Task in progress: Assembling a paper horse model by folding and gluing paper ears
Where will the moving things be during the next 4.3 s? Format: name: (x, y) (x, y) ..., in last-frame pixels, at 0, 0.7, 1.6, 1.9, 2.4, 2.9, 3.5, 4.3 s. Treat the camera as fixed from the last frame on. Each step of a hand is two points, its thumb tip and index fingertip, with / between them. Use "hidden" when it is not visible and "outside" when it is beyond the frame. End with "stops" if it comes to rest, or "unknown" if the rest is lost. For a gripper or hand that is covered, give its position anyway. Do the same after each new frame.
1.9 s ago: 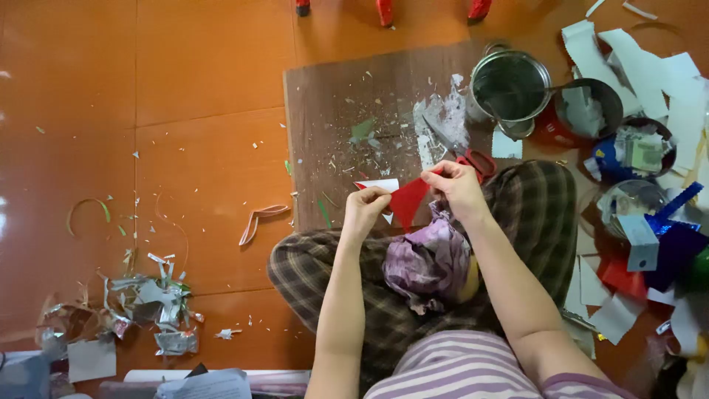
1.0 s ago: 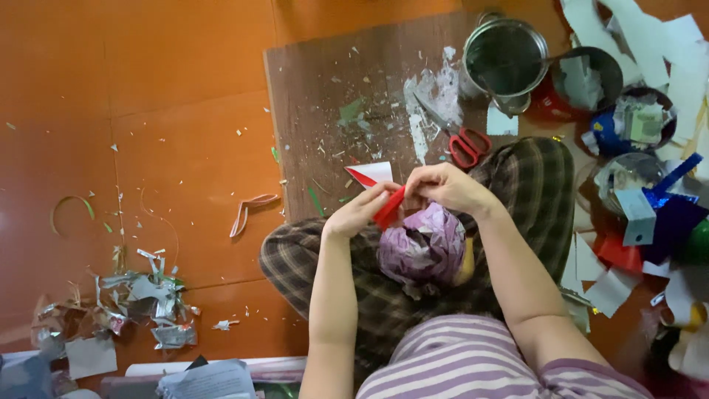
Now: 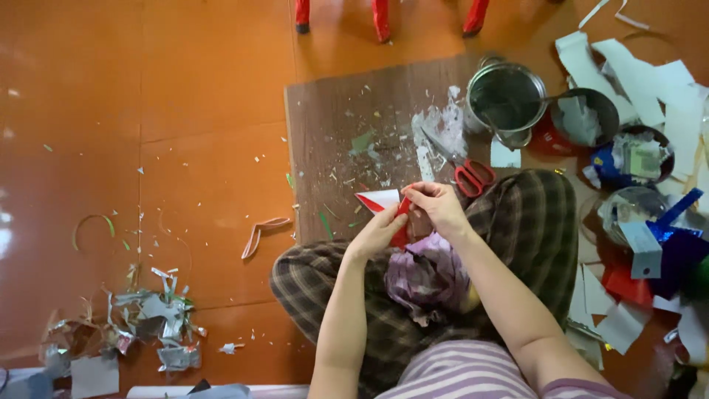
red paper triangle: (402, 216) (402, 204) (404, 212) (398, 205) (360, 187) (364, 191) (372, 181) (337, 162)
red paper triangle: hidden hidden hidden hidden hidden hidden (366, 189) (311, 166)
left hand: (407, 215)/(412, 214) (401, 208)/(407, 218) (399, 228)/(400, 225) (387, 218)/(388, 214) (362, 191)/(367, 189) (369, 195)/(371, 190) (362, 193)/(363, 184) (307, 188)/(310, 189)
right hand: (407, 191)/(406, 190) (410, 180)/(403, 176) (412, 185)/(414, 193) (414, 179)/(415, 187) (383, 212)/(380, 207) (375, 211)/(377, 205) (384, 202)/(389, 178) (385, 164)/(375, 165)

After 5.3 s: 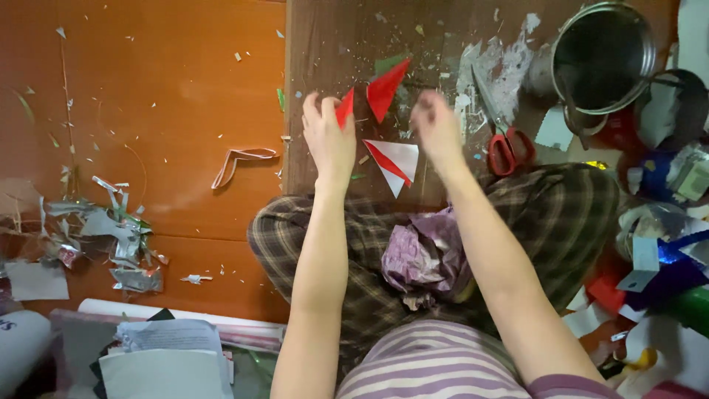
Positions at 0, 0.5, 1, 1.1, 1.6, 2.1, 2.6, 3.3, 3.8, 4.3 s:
red paper triangle: (345, 107) (354, 142) stops
red paper triangle: (390, 163) (383, 148) (398, 137) (401, 131) (401, 138) (396, 191) (407, 188) (427, 181) (421, 168) (413, 200)
red paper triangle: hidden hidden hidden hidden (435, 156) (437, 219) stops
left hand: (352, 118)/(337, 107) (364, 151)/(363, 152) (396, 139)/(394, 129) (395, 137)/(399, 126) (392, 139)/(395, 126) (416, 174)/(432, 150) (416, 174)/(418, 172) (402, 173)/(406, 171) (413, 176)/(425, 161) (407, 188)/(421, 186)
right hand: (417, 104)/(419, 96) (389, 156)/(400, 140) (432, 150)/(420, 137) (427, 162)/(436, 130) (466, 144)/(460, 149) (427, 170)/(425, 167) (430, 175)/(431, 175) (457, 166)/(458, 164) (452, 176)/(453, 165) (459, 196)/(444, 197)

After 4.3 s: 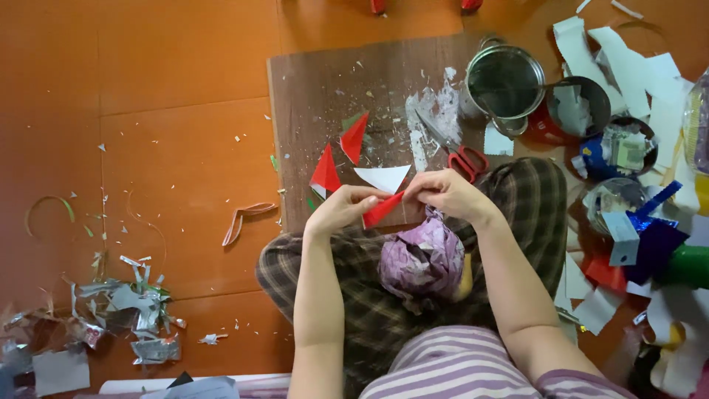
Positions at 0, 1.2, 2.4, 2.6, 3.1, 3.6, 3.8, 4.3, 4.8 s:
red paper triangle: (382, 209) (389, 199) (370, 185) (314, 166) (318, 170) (321, 178) stops
red paper triangle: (384, 177) (384, 177) (384, 177) (354, 184) (365, 182) (385, 178) (372, 187) (337, 205) (354, 217)
left hand: (376, 203)/(388, 199) (392, 189)/(390, 203) (362, 192)/(368, 196) (315, 170)/(321, 185) (315, 169)/(312, 177) (363, 169)/(372, 182) (374, 175)/(373, 178) (356, 186)/(351, 170) (358, 196)/(356, 174)
right hand: (420, 197)/(407, 200) (399, 172)/(398, 172) (390, 152)/(389, 158) (370, 196)/(367, 175) (360, 190)/(366, 185) (419, 145)/(429, 146) (413, 149)/(422, 152) (395, 176)/(399, 168) (405, 184)/(404, 185)

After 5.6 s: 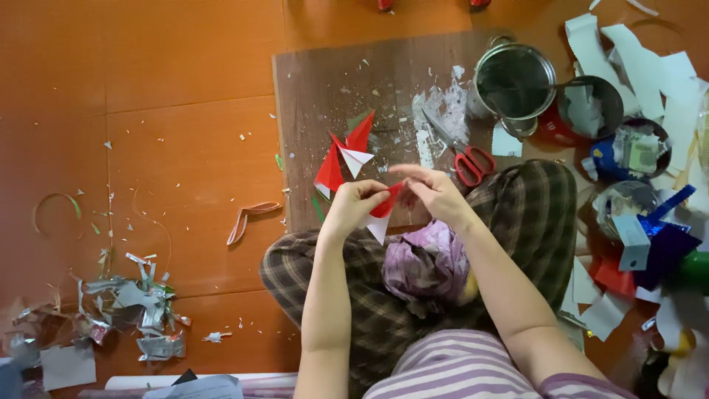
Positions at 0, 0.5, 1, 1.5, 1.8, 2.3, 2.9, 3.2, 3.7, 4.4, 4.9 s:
red paper triangle: (382, 209) (383, 202) (385, 203) (387, 200) (392, 196) (393, 199) (386, 184) (383, 189) (389, 208) (388, 204) (393, 193)
left hand: (385, 198)/(388, 194) (385, 189)/(389, 186) (387, 190)/(389, 186) (386, 191)/(388, 187) (385, 196)/(389, 193) (388, 194)/(394, 190) (379, 188)/(381, 174) (383, 196)/(384, 191) (387, 223)/(397, 193) (398, 196)/(393, 208) (396, 185)/(397, 194)
right hand: (413, 180)/(392, 168) (392, 181)/(393, 180) (391, 178)/(389, 179) (397, 173)/(389, 177) (400, 173)/(399, 172) (392, 182)/(395, 184) (408, 171)/(409, 169) (408, 179)/(409, 178) (417, 192)/(410, 198) (400, 177)/(398, 174) (406, 166)/(403, 166)

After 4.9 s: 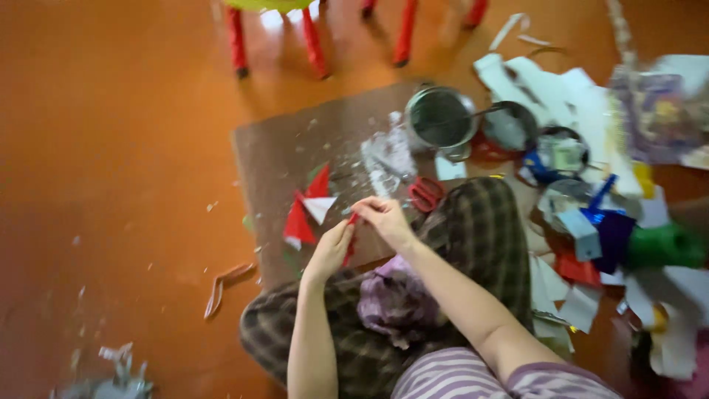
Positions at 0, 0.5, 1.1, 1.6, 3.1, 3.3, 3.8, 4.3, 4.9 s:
red paper triangle: (350, 235) (364, 235) (366, 220) (335, 211) (370, 221) (377, 225) (378, 201) (355, 194) (342, 199)
left hand: (352, 227)/(356, 235) (347, 229)/(355, 229) (351, 233)/(349, 209) (347, 227)/(341, 221) (338, 234)/(330, 225) (338, 235)/(329, 221) (325, 233)/(329, 237) (315, 222)/(317, 224) (314, 225)/(316, 226)
right hand: (356, 208)/(354, 208) (345, 225)/(350, 228) (358, 204)/(362, 206) (336, 240)/(338, 216) (338, 244)/(338, 239) (339, 250)/(338, 245) (342, 233)/(345, 217) (530, 304)/(543, 319) (512, 286)/(523, 275)

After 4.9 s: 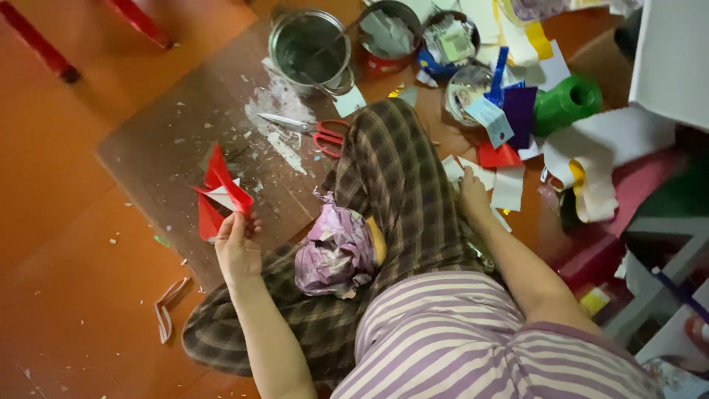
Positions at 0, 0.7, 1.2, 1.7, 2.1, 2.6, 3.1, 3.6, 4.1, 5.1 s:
red paper triangle: (208, 218) (208, 218) (208, 218) (208, 218) (208, 223) (254, 214) (267, 188) (272, 213) (256, 198) (259, 183)
red paper triangle: (227, 184) (208, 210) (207, 210) (174, 219) stops
small cream stapler: hidden (276, 195) (279, 204) (288, 189) (309, 191) (291, 210) (311, 204) (308, 221) (288, 208) (279, 189)
left hand: (235, 213)/(239, 212) (257, 208)/(257, 205) (261, 213)/(262, 202) (257, 212)/(249, 205) (219, 226)/(198, 238) (259, 208)/(238, 193) (259, 201)/(258, 201) (262, 211)/(258, 200) (261, 215)/(239, 186) (260, 203)/(261, 202)
right hand: (458, 184)/(466, 169) (278, 201)/(270, 187) (272, 211)/(276, 205) (283, 192)/(285, 185) (287, 188)/(291, 182) (270, 220)/(246, 212) (276, 178)/(277, 173) (274, 208)/(271, 204) (274, 222)/(266, 223) (279, 194)/(271, 170)

